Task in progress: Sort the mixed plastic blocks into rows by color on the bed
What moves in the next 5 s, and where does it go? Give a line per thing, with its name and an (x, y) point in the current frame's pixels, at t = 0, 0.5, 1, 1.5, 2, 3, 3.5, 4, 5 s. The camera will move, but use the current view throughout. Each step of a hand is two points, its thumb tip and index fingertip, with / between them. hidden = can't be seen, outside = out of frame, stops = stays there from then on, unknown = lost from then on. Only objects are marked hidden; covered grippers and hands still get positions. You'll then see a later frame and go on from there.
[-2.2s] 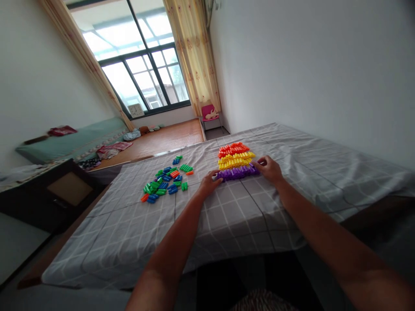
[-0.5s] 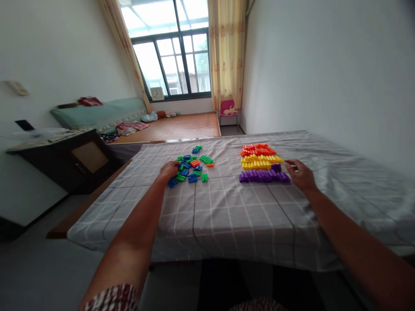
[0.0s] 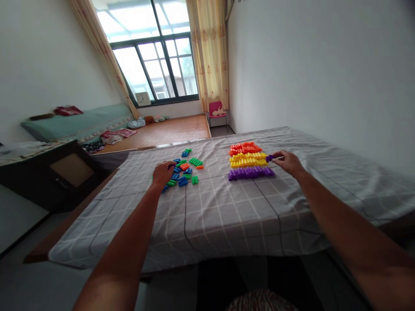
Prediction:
purple plastic block: (270, 158) (276, 170) (276, 172) (276, 172) (276, 172) (270, 164) (276, 165) (273, 170) (278, 170)
purple plastic block: (172, 166) (195, 167) (224, 173) (213, 178) (212, 182) (231, 175) (221, 177) (221, 177) (229, 176)
left hand: (172, 167)/(176, 164) (198, 168)/(202, 167) (225, 174)/(223, 166) (181, 169)/(185, 169) (185, 171)/(186, 167) (229, 179)/(233, 172) (219, 183)/(219, 173) (220, 182)/(224, 174) (231, 173)/(230, 169)
right hand: (272, 161)/(273, 159) (288, 174)/(282, 172) (239, 170)/(234, 167) (214, 179)/(211, 176) (214, 188)/(211, 187) (266, 165)/(266, 162) (274, 168)/(275, 165) (277, 167)/(275, 167) (287, 171)/(283, 164)

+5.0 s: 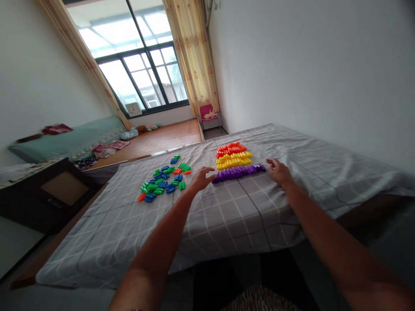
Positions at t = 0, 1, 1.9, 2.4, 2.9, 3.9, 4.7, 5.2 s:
orange plastic block: (178, 171) (178, 171) (178, 171) (178, 171) (183, 176) (226, 149) hidden hidden
orange plastic block: (188, 173) (188, 173) (188, 173) (188, 173) (188, 173) (188, 173) (194, 171) (231, 146)
left hand: (216, 176)/(215, 171) (209, 178)/(212, 176) (165, 172)/(166, 166) (163, 174)/(165, 169) (164, 174)/(167, 169) (170, 172)/(175, 170) stops
right hand: (269, 168)/(265, 161) (270, 170)/(258, 164) (196, 173)/(191, 171) (179, 175)/(176, 175) (190, 174)/(183, 173) (230, 151)/(225, 148) (198, 173)/(194, 171) (228, 143)/(230, 140)

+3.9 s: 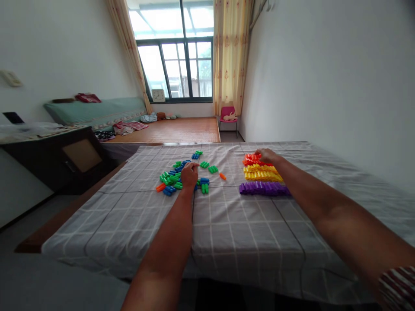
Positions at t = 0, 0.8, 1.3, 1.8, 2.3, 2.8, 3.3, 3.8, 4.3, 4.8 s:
orange plastic block: (222, 176) (223, 173) (270, 155) hidden hidden hidden hidden hidden hidden hidden
orange plastic block: (160, 187) (160, 187) (160, 187) (160, 187) (160, 187) (173, 177) (187, 166) (256, 155) (272, 152) (268, 155)
left hand: (194, 167)/(200, 166) (195, 168)/(200, 167) (194, 166)/(199, 166) (189, 168)/(194, 165) (203, 173)/(204, 171) (197, 173)/(195, 167) (204, 173)/(205, 170) (200, 168)/(203, 167) (196, 164)/(199, 173) (200, 164)/(202, 165)
right hand: (262, 161)/(256, 156) (224, 176)/(219, 172) (264, 152)/(266, 149) (239, 154)/(239, 152) (205, 166)/(204, 166) unknown

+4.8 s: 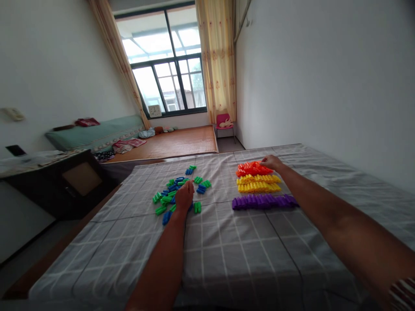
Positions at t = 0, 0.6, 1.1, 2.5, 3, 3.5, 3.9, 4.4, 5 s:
black smartphone: hidden hidden hidden hidden hidden hidden outside (220, 181) (212, 184)
left hand: (190, 182)/(193, 182) (191, 185)/(193, 186) (211, 192)/(212, 192) unknown
right hand: (260, 165)/(261, 165) (258, 167)/(259, 171) (267, 179)/(264, 179) unknown

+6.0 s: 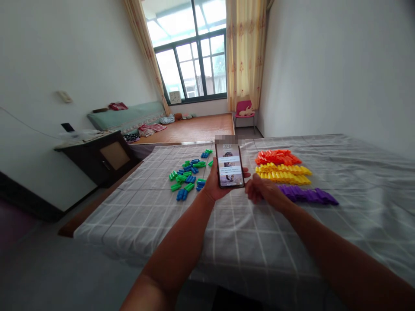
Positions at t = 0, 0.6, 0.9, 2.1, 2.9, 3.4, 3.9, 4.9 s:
black smartphone: (230, 162) (243, 168) (243, 168) (245, 167) (259, 177) (258, 176) (250, 169) (247, 167)
left hand: (214, 159)/(240, 161) (229, 164)/(253, 168) (229, 165)/(252, 168) (231, 165)/(252, 168) (245, 174)/(261, 175) (244, 172)/(262, 176) (236, 167)/(255, 169) (234, 166)/(252, 167)
right hand: (253, 175)/(247, 190) (243, 186)/(248, 163) (254, 173)/(246, 164) (259, 171)/(248, 164) (267, 162)/(261, 160) (272, 161)/(264, 157) unknown

